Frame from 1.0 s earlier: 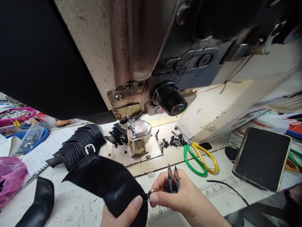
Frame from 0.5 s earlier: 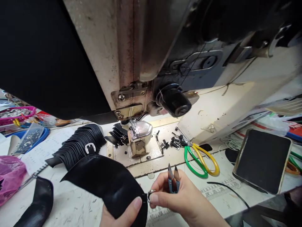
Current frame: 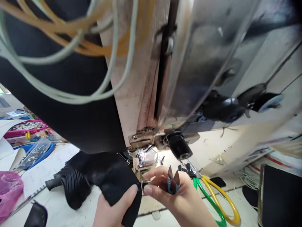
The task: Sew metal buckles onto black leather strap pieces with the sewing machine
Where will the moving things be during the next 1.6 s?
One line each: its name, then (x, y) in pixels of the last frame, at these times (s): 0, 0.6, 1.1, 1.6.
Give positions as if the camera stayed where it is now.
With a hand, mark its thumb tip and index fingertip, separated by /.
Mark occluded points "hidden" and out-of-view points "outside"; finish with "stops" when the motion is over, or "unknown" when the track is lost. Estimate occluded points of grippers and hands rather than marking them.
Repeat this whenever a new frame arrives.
blue-handled thread snips: (173, 182) (168, 165) hidden hidden
black leather strap piece: (111, 180) (129, 167) (133, 169) (133, 168)
metal buckle with black tab: (143, 188) (142, 158) stops
left hand: (136, 176)/(131, 167) (140, 152)/(137, 146) (139, 152)/(131, 144) (138, 152)/(130, 144)
right hand: (144, 190)/(146, 182) (147, 160)/(147, 170) (145, 163)/(146, 173) (146, 165)/(145, 168)

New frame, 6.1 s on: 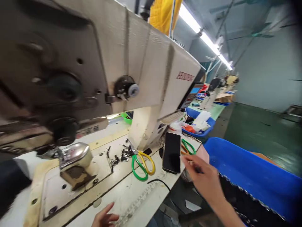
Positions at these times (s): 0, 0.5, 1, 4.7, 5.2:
blue-handled thread snips: hidden (130, 151) (121, 200) (95, 214) (99, 215)
metal buckle with black tab: hidden hidden (101, 208) (70, 223) (70, 223)
right hand: (183, 158)/(181, 158) (123, 150)/(126, 152) (99, 210)/(103, 210) outside outside

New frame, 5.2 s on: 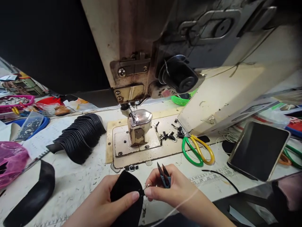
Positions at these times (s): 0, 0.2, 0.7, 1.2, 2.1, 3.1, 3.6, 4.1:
blue-handled thread snips: (164, 177) (163, 176) (162, 174) (161, 172) (159, 169) (162, 119) hidden hidden
black leather strap piece: (126, 197) (126, 197) (125, 196) (124, 193) (124, 191) (116, 135) (120, 123) (123, 132)
metal buckle with black tab: (145, 190) (144, 189) (143, 187) (143, 186) (142, 182) (136, 120) hidden hidden
left hand: (141, 192)/(138, 196) (139, 192)/(136, 188) (136, 188)/(134, 180) (137, 185)/(134, 181) (140, 186)/(137, 182) (132, 119)/(133, 123) unknown
right hand: (144, 190)/(149, 186) (143, 191)/(148, 188) (143, 190)/(146, 186) (143, 188)/(146, 185) (141, 184)/(145, 182) (138, 120)/(139, 123) (136, 109)/(135, 109) (137, 111)/(138, 111)

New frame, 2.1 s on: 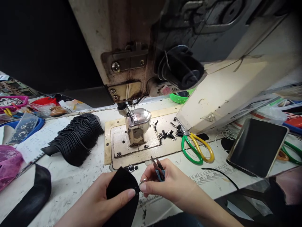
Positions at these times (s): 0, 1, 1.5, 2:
blue-handled thread snips: (159, 170) (161, 118) hidden hidden
black leather strap piece: (123, 195) (113, 136) (116, 124) (120, 133)
metal buckle with black tab: (142, 184) (134, 120) hidden hidden
left hand: (139, 189)/(136, 184) (130, 119)/(131, 123) unknown
right hand: (140, 187)/(145, 184) (136, 120)/(137, 123) (133, 109)/(133, 109) (135, 110)/(136, 110)

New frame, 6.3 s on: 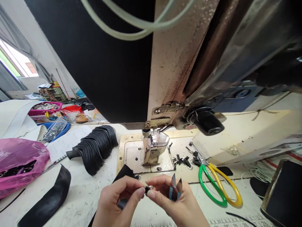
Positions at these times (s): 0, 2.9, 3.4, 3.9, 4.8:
blue-handled thread snips: (175, 189) (181, 145) hidden hidden (183, 156)
black leather strap piece: (125, 174) (143, 146) (146, 147) (145, 147) (133, 147)
metal buckle with black tab: (148, 189) (155, 139) (156, 138) (155, 139) (156, 148)
left hand: (146, 188)/(145, 195) (154, 134)/(148, 125) (152, 133)/(148, 127) unknown
right hand: (146, 190)/(148, 189) (160, 138)/(163, 152) (163, 138)/(162, 149) (161, 140)/(162, 150) (160, 149)/(156, 148)

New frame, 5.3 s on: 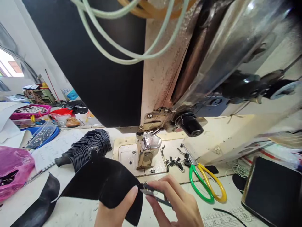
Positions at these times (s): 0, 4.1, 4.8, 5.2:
blue-handled thread snips: (157, 195) hidden (173, 196) (171, 195)
black leather strap piece: hidden (100, 215) (136, 213) (137, 212)
left hand: (132, 183)/(127, 174) (107, 205)/(102, 209) (147, 208)/(140, 203) (148, 208)/(141, 200)

